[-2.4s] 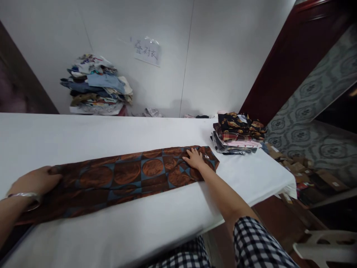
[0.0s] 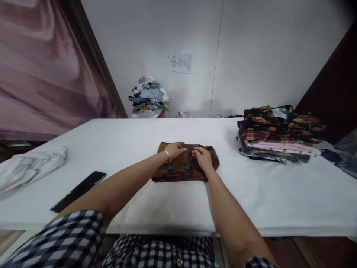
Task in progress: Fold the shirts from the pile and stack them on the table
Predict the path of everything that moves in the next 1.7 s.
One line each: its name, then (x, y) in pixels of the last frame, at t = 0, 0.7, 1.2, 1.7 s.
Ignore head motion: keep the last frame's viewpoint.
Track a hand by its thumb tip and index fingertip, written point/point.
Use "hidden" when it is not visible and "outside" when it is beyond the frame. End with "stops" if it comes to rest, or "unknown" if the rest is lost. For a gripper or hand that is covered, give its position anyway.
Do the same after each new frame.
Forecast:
left hand: (186, 149)/(181, 151) (167, 156)/(163, 152) (167, 156)/(166, 152) (166, 147)/(162, 140)
right hand: (196, 151)/(192, 148) (186, 165)/(183, 153) (201, 185)/(209, 177) (204, 180)/(224, 179)

